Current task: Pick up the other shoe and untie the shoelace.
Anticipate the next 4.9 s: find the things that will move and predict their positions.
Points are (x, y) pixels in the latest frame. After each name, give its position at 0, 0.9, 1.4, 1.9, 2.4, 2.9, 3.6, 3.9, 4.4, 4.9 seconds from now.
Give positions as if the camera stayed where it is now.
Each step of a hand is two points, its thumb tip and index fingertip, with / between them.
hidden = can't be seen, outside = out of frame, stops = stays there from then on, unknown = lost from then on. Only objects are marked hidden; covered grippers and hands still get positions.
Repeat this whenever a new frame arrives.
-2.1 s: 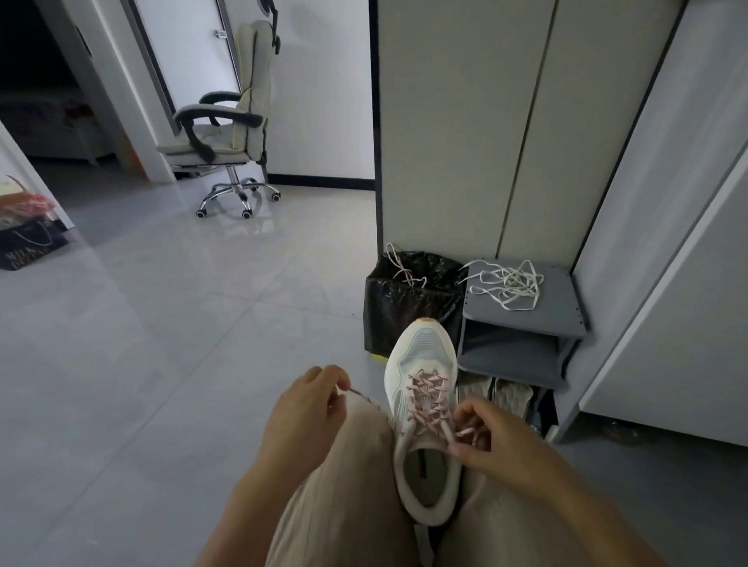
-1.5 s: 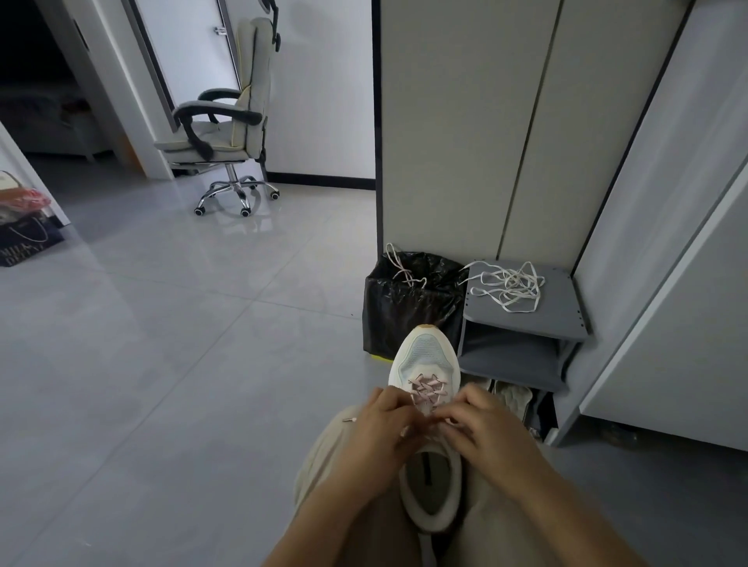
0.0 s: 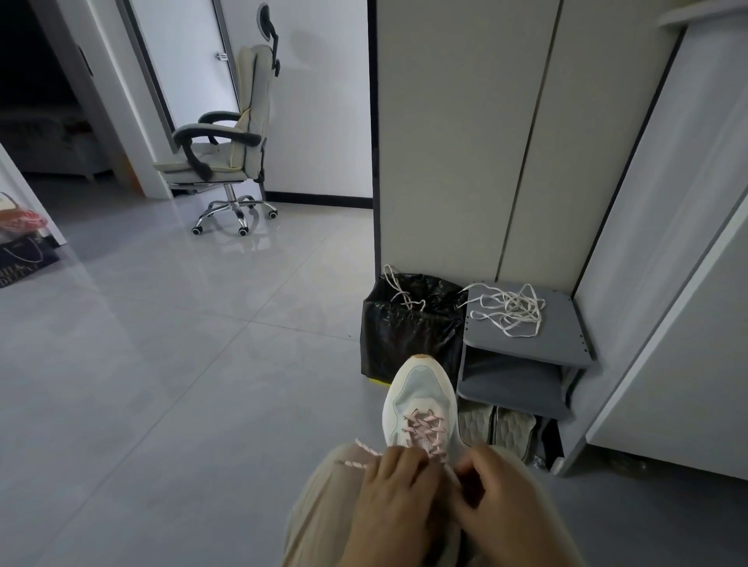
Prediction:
white sneaker: (422, 438) (428, 449) (427, 438) (425, 429) (430, 445) (428, 445) (431, 435) (429, 447) stops
pink patterned shoelace: (423, 433) (431, 430) (430, 420) (426, 414) (432, 425) (435, 418) (436, 417) (426, 419) (435, 418) (428, 421)
left hand: (433, 495)/(440, 474) (421, 454)/(406, 418) (413, 467)/(400, 452) (409, 469)/(401, 451) (408, 471)/(404, 459) (443, 459)/(437, 445) (438, 470)/(431, 457) (364, 421)/(366, 424) (438, 452)/(432, 461) (429, 440)/(403, 417)
right hand: (430, 483)/(448, 474) (441, 485)/(436, 447) (449, 447)/(456, 448) (412, 462)/(421, 434) (467, 437)/(468, 438) (435, 450)/(443, 439) (438, 450)/(443, 442) (448, 459)/(459, 455) (442, 464)/(459, 460) (444, 457)/(452, 450)

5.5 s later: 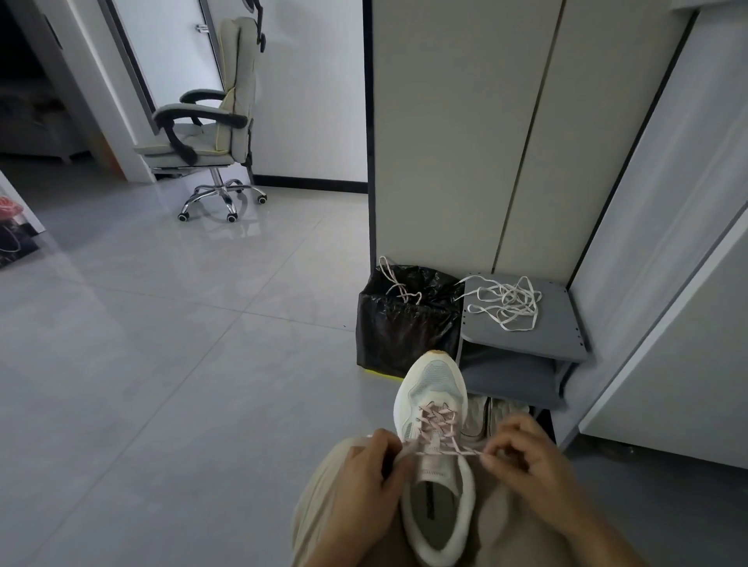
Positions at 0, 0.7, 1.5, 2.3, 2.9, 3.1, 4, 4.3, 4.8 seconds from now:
left hand: (414, 449)/(398, 457) (411, 448)/(405, 454) (414, 446)/(409, 436) (438, 426)/(431, 414) (429, 442)/(423, 429) (421, 441)/(410, 445) (416, 430)/(412, 417) (401, 427)/(393, 440) (425, 415)/(425, 411)
right hand: (478, 467)/(476, 454) (489, 467)/(479, 451) (485, 431)/(489, 437) (449, 458)/(458, 460) (451, 462)/(453, 462) (461, 459)/(463, 458) (448, 450)/(450, 451) (461, 447)/(463, 454) (450, 455)/(451, 456)

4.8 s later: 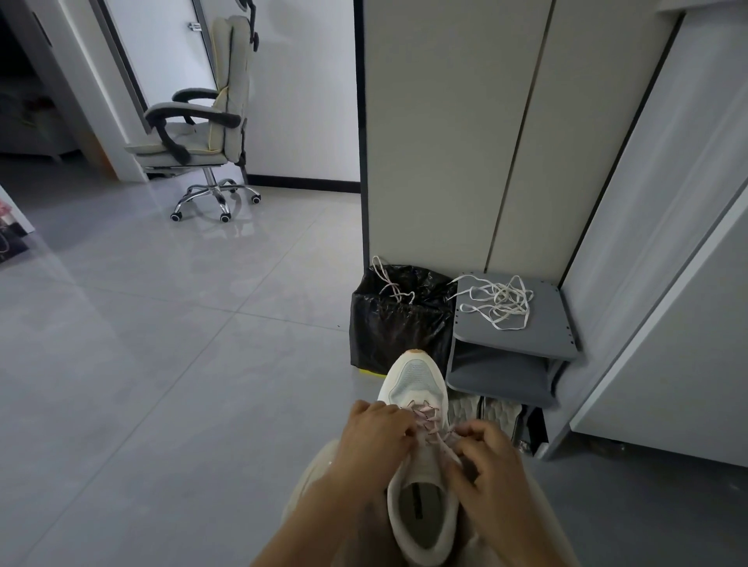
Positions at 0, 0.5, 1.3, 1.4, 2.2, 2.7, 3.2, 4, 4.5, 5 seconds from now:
pink patterned shoelace: (427, 421) (410, 422) (420, 417) (424, 417) (420, 421) stops
left hand: (415, 415)/(416, 411) (365, 394)/(368, 403) (423, 461)/(425, 443) (438, 491)/(439, 467) (412, 437)/(410, 417) (331, 399)/(312, 380) (403, 449)/(390, 452) (399, 462)/(390, 460) (403, 461)/(391, 469) (404, 460)/(395, 468)
right hand: (439, 454)/(441, 455) (436, 452)/(429, 435) (430, 476)/(437, 464) (438, 469)/(438, 453) (443, 460)/(443, 454) (443, 449)/(442, 435) (420, 446)/(428, 438) (428, 432)/(434, 435) (422, 450)/(427, 439) (431, 437)/(431, 424)

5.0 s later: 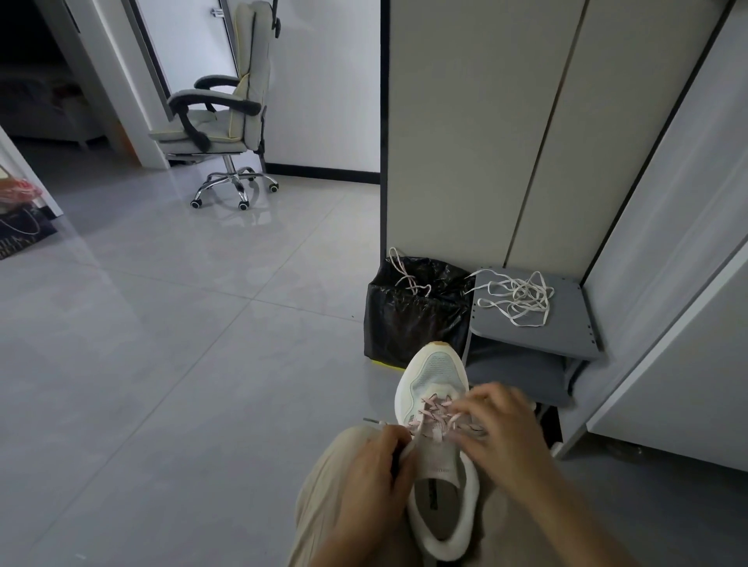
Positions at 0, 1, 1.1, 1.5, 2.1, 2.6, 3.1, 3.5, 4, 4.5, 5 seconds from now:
pink patterned shoelace: (436, 415) (438, 419) (445, 421) (433, 415) (429, 415) (435, 412) (440, 412) (453, 412) (430, 410) (429, 410) (447, 411)
left hand: (420, 451)/(411, 458) (425, 451)/(425, 439) (427, 456)/(428, 435) (422, 451)/(426, 422) (414, 453)/(427, 434) (414, 455)/(422, 427) (417, 462)/(419, 432) (447, 460)/(445, 437) (409, 415)/(421, 402) (331, 395)/(330, 406) (451, 446)/(448, 443)
right hand: (447, 430)/(448, 417) (441, 454)/(453, 455) (448, 437)/(457, 447) (448, 494)/(446, 469) (419, 455)/(430, 451) (513, 382)/(522, 410) (452, 443)/(464, 444) (468, 435)/(471, 444) (455, 436)/(457, 446) (468, 431)/(467, 440) (469, 440)/(468, 447)

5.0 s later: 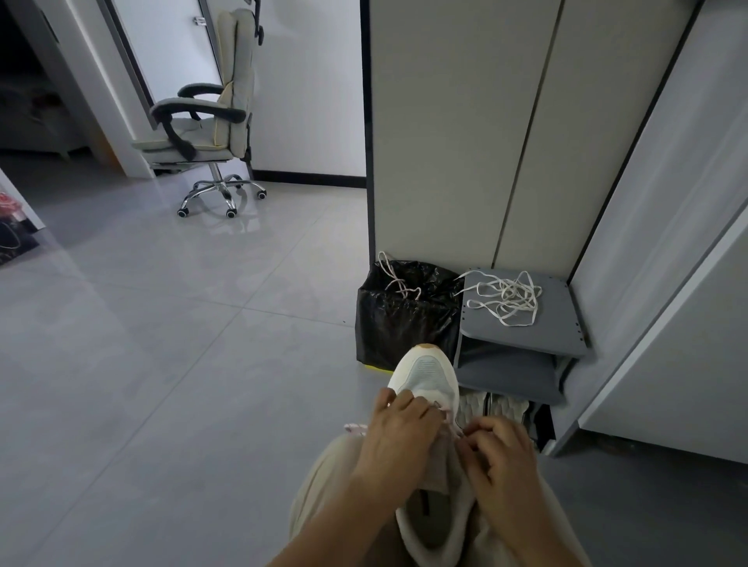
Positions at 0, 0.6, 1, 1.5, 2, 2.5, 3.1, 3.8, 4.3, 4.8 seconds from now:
pink patterned shoelace: (438, 415) (435, 414) (444, 413) (425, 412) (430, 416) (432, 414) (424, 414) (421, 415) (409, 425) (423, 422)
left hand: (443, 450)/(440, 447) (438, 480)/(436, 450) (445, 430)/(450, 433) (425, 428)/(431, 432) (337, 389)/(336, 381) (410, 415)/(400, 407) (403, 429)/(401, 439) (403, 428)/(407, 437) (413, 439)/(400, 418) (412, 446)/(406, 419)
right hand: (460, 443)/(460, 450) (442, 443)/(445, 444) (457, 427)/(454, 427) (458, 419)/(455, 415) (453, 429)/(453, 410) (451, 415)/(457, 421) (444, 412)/(454, 422) (430, 433)/(439, 437) (421, 448)/(420, 422) (434, 451)/(438, 446)

